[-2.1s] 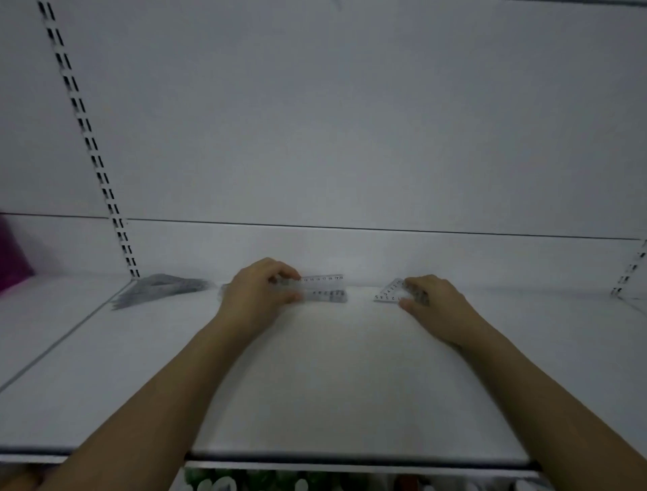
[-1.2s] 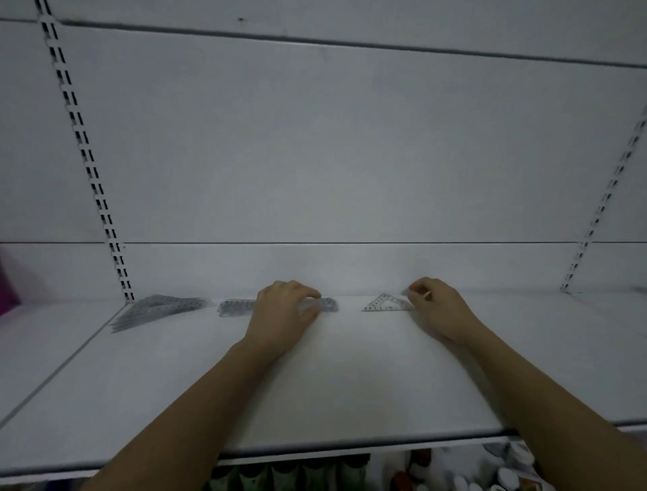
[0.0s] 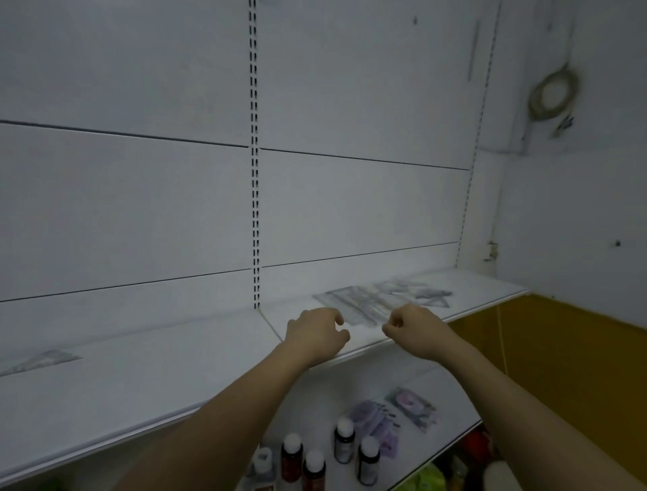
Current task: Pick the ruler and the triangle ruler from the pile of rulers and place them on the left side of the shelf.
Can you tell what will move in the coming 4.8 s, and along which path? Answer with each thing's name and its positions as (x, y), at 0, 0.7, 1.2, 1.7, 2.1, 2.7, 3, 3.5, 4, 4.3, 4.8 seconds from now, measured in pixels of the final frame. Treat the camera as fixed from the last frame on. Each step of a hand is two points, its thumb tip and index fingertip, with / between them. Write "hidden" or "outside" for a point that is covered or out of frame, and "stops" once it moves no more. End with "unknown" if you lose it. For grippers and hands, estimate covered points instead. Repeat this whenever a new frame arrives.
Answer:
clear stencil ruler: hidden hidden hidden (361, 306) (362, 296) (366, 283) (361, 274) (367, 278) (332, 282) (280, 317) (142, 349)
clear plastic straight ruler: hidden hidden hidden hidden (390, 289) (387, 275) (391, 262) (391, 267) (363, 272) (327, 311) (175, 349)
left hand: (347, 330)/(341, 321) (364, 301)/(353, 294) (376, 303)/(353, 307) (364, 308)/(363, 306) (367, 294)/(351, 288) (370, 286)/(361, 281) (360, 276)/(363, 277) (373, 282)/(371, 280) (335, 290)/(334, 285) (291, 320)/(280, 332) (172, 365)/(172, 371)
right hand: (386, 326)/(400, 338) (400, 297)/(403, 302) (387, 297)/(384, 291) (390, 300)/(392, 296) (398, 303)/(409, 292) (401, 277)/(394, 273) (399, 261)/(396, 271) (401, 262)/(393, 274) (373, 279)/(370, 281) (327, 300)/(313, 294) (209, 329)/(179, 316)

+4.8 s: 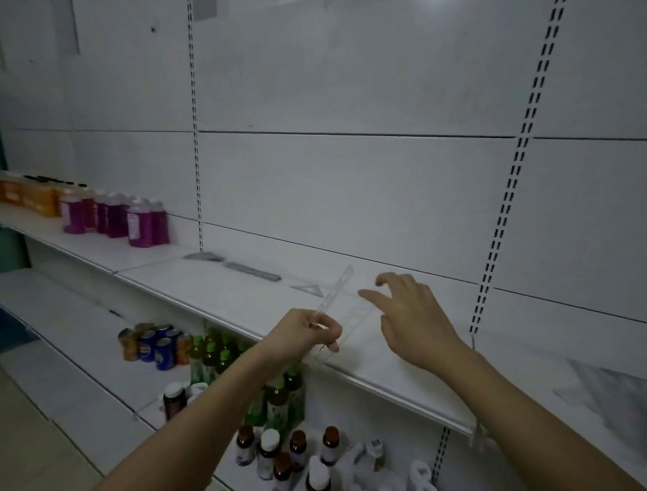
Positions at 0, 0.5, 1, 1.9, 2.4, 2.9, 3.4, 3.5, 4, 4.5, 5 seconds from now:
clear stencil ruler: (327, 303) (246, 263) (243, 249) (249, 266) hidden hidden hidden hidden hidden hidden hidden
clear plastic straight ruler: (356, 319) (307, 280) (274, 247) (266, 257) (248, 269) stops
left hand: (340, 327)/(340, 332) (255, 264)/(244, 273) (242, 255)/(246, 251) (246, 266)/(252, 261) (212, 275)/(224, 275) (214, 277)/(224, 276) (254, 267)/(262, 270) (273, 272)/(282, 274) (463, 369)/(464, 371) outside/(646, 426) outside
right hand: (384, 316)/(365, 292) (309, 288)/(316, 285) (276, 249)/(280, 250) (267, 259)/(271, 254) (251, 272)/(255, 266) (247, 271)/(253, 267) (272, 265)/(276, 272) (289, 274)/(293, 284) (514, 404)/(530, 449) outside outside

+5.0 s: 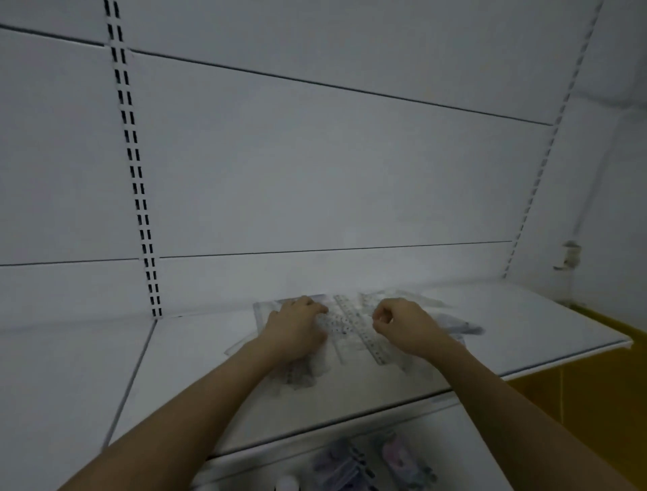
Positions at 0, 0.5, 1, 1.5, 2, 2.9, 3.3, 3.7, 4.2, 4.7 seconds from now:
small clear numbered triangle ruler: (332, 324) (325, 314) (331, 302) (310, 275) (320, 269) (322, 284) (303, 272) (233, 308) outside outside
clear ruler with bold black numbers: (362, 329) (362, 329) (368, 330) (369, 297) (372, 294) (341, 278) (328, 283) (323, 272) (18, 334) outside
left hand: (327, 328)/(328, 304) (333, 323)/(322, 301) (334, 311)/(333, 290) (313, 264)/(317, 263) (326, 260)/(329, 271) (328, 293)/(327, 294) (315, 279)/(300, 254) (248, 318)/(222, 286) outside outside
right hand: (375, 320)/(374, 322) (348, 308)/(371, 305) (349, 300)/(366, 300) (361, 258)/(353, 263) (356, 260)/(352, 269) (364, 266)/(351, 243) (346, 293)/(339, 278) (326, 284)/(321, 269) (26, 352)/(49, 324) outside

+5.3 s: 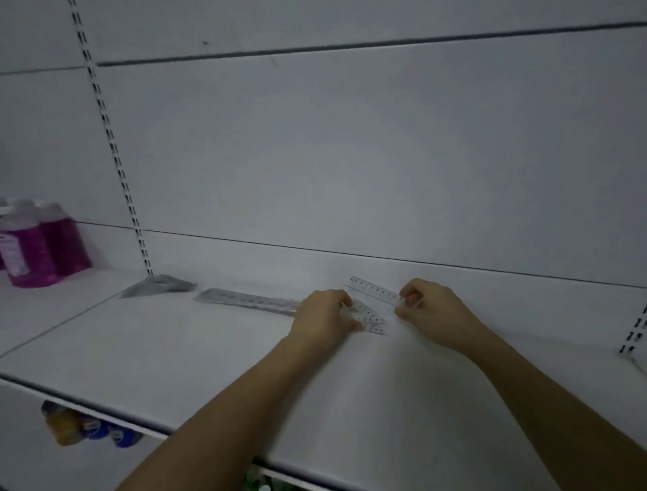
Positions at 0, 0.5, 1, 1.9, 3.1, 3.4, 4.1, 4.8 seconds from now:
clear ruler with bold black numbers: (392, 298) (375, 302) (263, 293) (252, 302) hidden hidden hidden hidden
left hand: (361, 324)/(349, 300) (327, 323)/(325, 310) (204, 343)/(215, 322) (200, 341)/(212, 331) outside outside outside outside
right hand: (396, 306)/(400, 297) (369, 312)/(373, 299) (250, 299)/(251, 288) (264, 317)/(267, 318) unknown

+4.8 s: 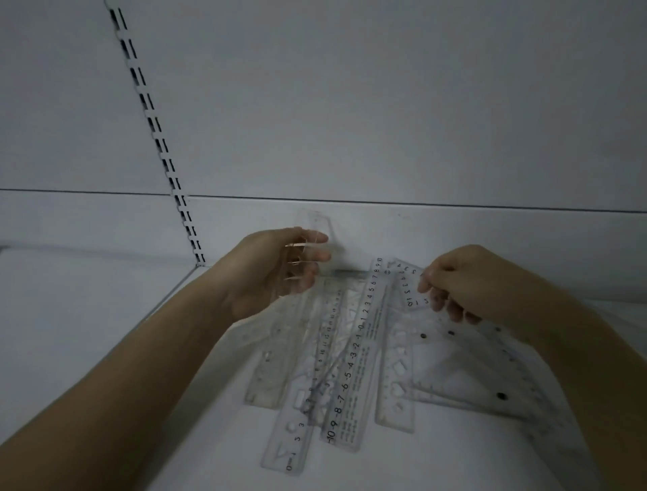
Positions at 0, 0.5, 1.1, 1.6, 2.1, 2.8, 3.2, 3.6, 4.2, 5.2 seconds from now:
faint transparent straight ruler: (305, 273) (302, 252) (305, 268) (313, 287) (286, 283) outside outside outside outside outside
small clear numbered triangle ruler: (414, 285) (404, 252) (393, 254) (379, 275) (386, 268) (38, 311) outside outside outside outside
left hand: (307, 231)/(329, 238) (303, 207)/(317, 216) (317, 236)/(327, 244) (348, 261)/(343, 268) (293, 307)/(293, 260) outside outside outside outside outside
right hand: (430, 273)/(422, 295) (410, 252)/(405, 255) (390, 222)/(385, 259) (382, 264)/(367, 263) (369, 290)/(377, 236) outside/(64, 262) outside outside outside outside

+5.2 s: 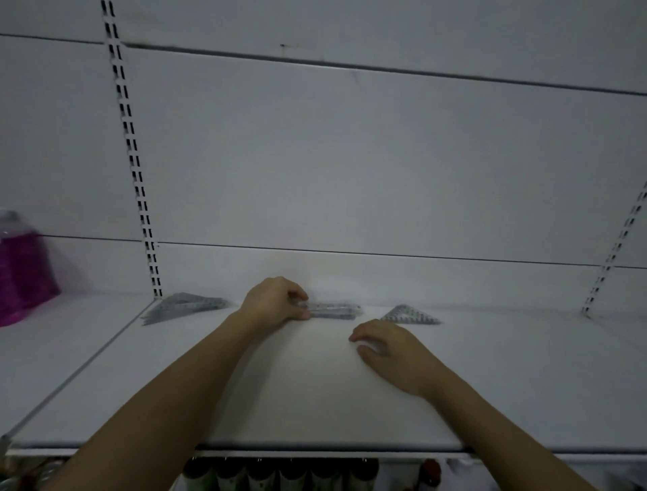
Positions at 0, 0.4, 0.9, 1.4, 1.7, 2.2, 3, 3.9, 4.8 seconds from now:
clear ruler with black numbers: outside outside outside outside outside outside outside outside (639, 395)
faint transparent plastic ruler: hidden hidden hidden hidden hidden outside outside outside (624, 345)
left hand: (310, 316)/(306, 298) (366, 296)/(355, 287) outside/(619, 324) outside outside outside outside outside (641, 411)/(603, 365)
right hand: (360, 346)/(350, 339) (377, 332)/(367, 331) outside outside outside outside outside outside (646, 338)/(605, 316)

